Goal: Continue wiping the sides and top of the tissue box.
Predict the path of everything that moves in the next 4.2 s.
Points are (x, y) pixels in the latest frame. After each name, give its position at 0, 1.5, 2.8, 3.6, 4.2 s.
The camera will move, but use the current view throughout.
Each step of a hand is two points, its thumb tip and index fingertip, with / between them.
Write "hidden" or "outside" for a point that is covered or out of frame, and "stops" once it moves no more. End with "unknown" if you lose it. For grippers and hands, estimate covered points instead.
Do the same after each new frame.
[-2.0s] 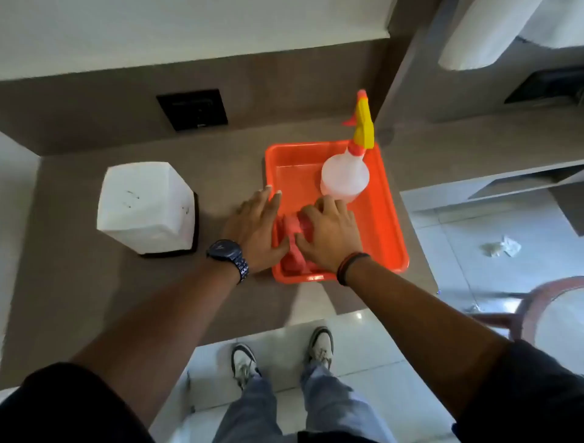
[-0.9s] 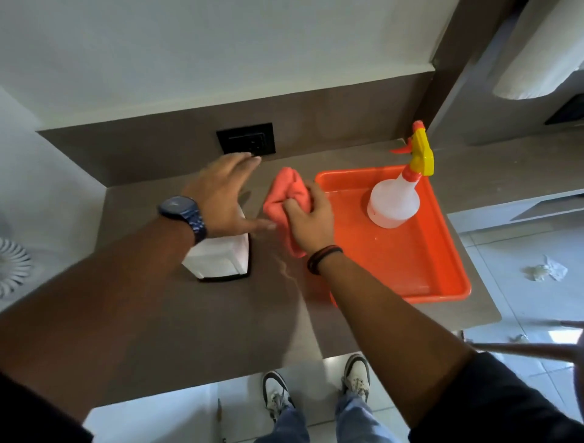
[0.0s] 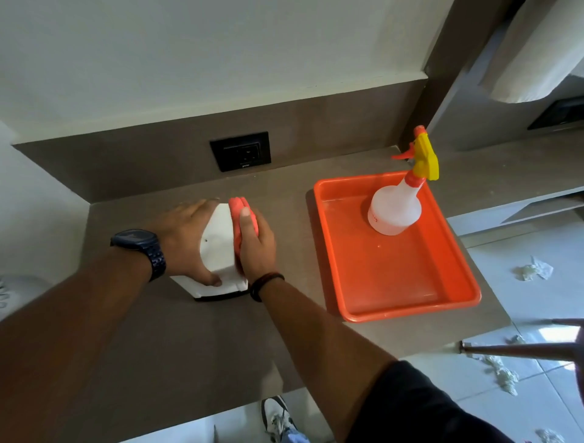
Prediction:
pink-red rag: (240, 219) (248, 244) (253, 257) (209, 220) (208, 223)
white tissue box: (214, 256) (215, 256) (217, 253) (202, 260) (207, 254)
left hand: (221, 285)/(220, 201) (222, 288)/(218, 199) (228, 280)/(220, 196) (215, 273)/(187, 184) (218, 271)/(176, 181)
right hand: (237, 207)/(236, 202) (240, 232)/(238, 231) (250, 237)/(247, 237) (196, 243)/(196, 217) (205, 237)/(202, 220)

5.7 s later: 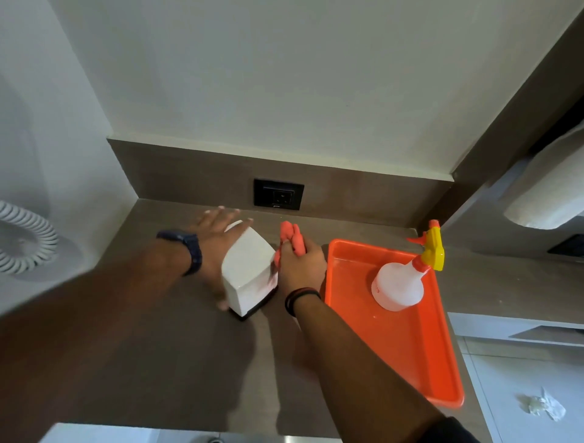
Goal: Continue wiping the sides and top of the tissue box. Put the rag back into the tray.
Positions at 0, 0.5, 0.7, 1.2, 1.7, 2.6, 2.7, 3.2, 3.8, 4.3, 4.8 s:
pink-red rag: (290, 240) (302, 250) (297, 255) (256, 257) (257, 247) (250, 269) (249, 264) (249, 275) (248, 277) (343, 262) (339, 318)
white tissue box: (248, 269) (231, 260) (231, 259) (227, 262) (227, 262) (225, 263) (223, 263) (221, 265) (222, 265) (221, 259) (221, 259)
left hand: (231, 305)/(246, 220) (252, 251)/(215, 233) (252, 270)/(225, 218) (224, 289)/(243, 221) (225, 291)/(244, 222) (226, 291)/(245, 224) (225, 290)/(245, 228) (228, 292)/(239, 226) (228, 292)/(240, 227) (316, 312)/(303, 230) (344, 365)/(342, 277)
right hand: (287, 225)/(280, 243) (299, 241)/(295, 242) (294, 242)/(288, 250) (253, 245)/(252, 245) (259, 234)/(258, 234) (255, 248)/(251, 248) (253, 244)/(251, 243) (255, 246)/(253, 249) (255, 249)/(252, 253) (341, 254)/(338, 253) (336, 318)/(342, 305)

